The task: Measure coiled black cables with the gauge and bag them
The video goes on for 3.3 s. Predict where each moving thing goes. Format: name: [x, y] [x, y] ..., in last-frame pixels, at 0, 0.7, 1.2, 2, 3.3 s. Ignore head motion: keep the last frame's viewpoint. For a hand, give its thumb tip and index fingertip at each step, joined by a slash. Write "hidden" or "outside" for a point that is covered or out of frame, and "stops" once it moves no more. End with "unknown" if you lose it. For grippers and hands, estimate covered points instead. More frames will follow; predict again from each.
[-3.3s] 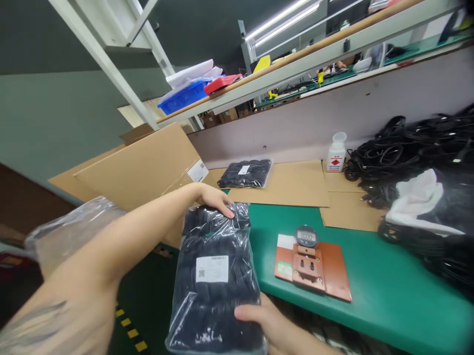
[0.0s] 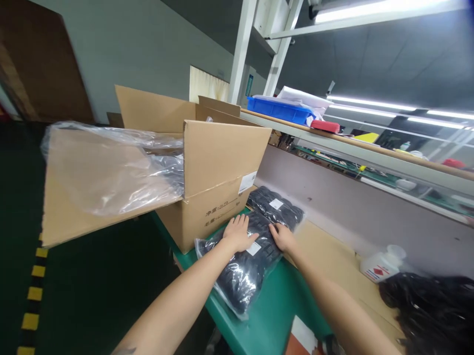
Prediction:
clear plastic bag of coiled black cables: [244, 259] [238, 252] [243, 256] [248, 258] [257, 269]
left hand: [259, 233]/[248, 217] [260, 239]/[252, 219] [255, 235]/[253, 221] [225, 260]/[227, 243] [233, 310]/[228, 315]
right hand: [268, 229]/[270, 226] [266, 220]/[269, 215] [251, 231]/[252, 219] outside/[226, 339] [258, 345]/[242, 345]

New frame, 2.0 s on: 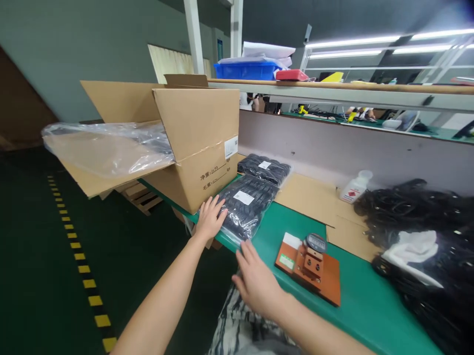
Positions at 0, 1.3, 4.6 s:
left hand: [225, 210]/[224, 200] [235, 235]/[233, 240] unknown
right hand: [235, 276]/[234, 253] [253, 246]/[245, 252] unknown

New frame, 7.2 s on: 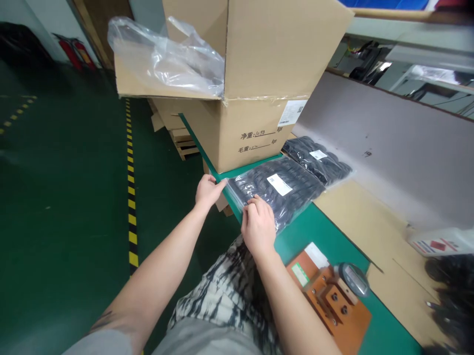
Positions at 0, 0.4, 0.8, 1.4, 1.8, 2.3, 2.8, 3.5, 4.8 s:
clear plastic bag of coiled black cables: [273, 190] [273, 190] [271, 191] [271, 188] [274, 188] [280, 189] [283, 189] [283, 187] [373, 209]
left hand: [226, 181]/[217, 182] [223, 179]/[220, 183] [225, 181]/[219, 183] [231, 179]/[225, 183] [252, 204]/[252, 185] [242, 202]/[255, 190] [245, 195]/[257, 190] [233, 194]/[248, 195] [402, 321]/[401, 303]
right hand: [248, 209]/[242, 211] [262, 231]/[257, 213] [269, 240]/[266, 220] [255, 208]/[252, 210] [253, 219]/[250, 212] [257, 229]/[258, 213] [263, 231]/[261, 212] [262, 229]/[261, 212] outside

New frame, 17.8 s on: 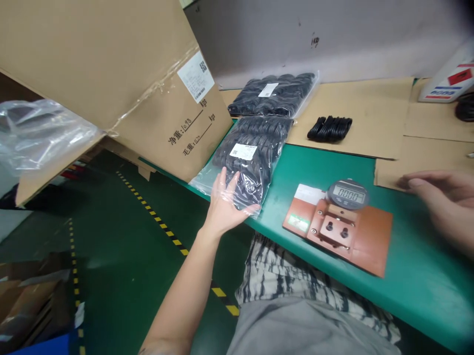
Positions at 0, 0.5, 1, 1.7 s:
coiled black cable: [243, 190] [241, 187] [236, 190] [216, 203]
left hand: [257, 207]/[241, 173] [255, 196]/[241, 172] [251, 194]/[224, 168] [232, 198]/[212, 183]

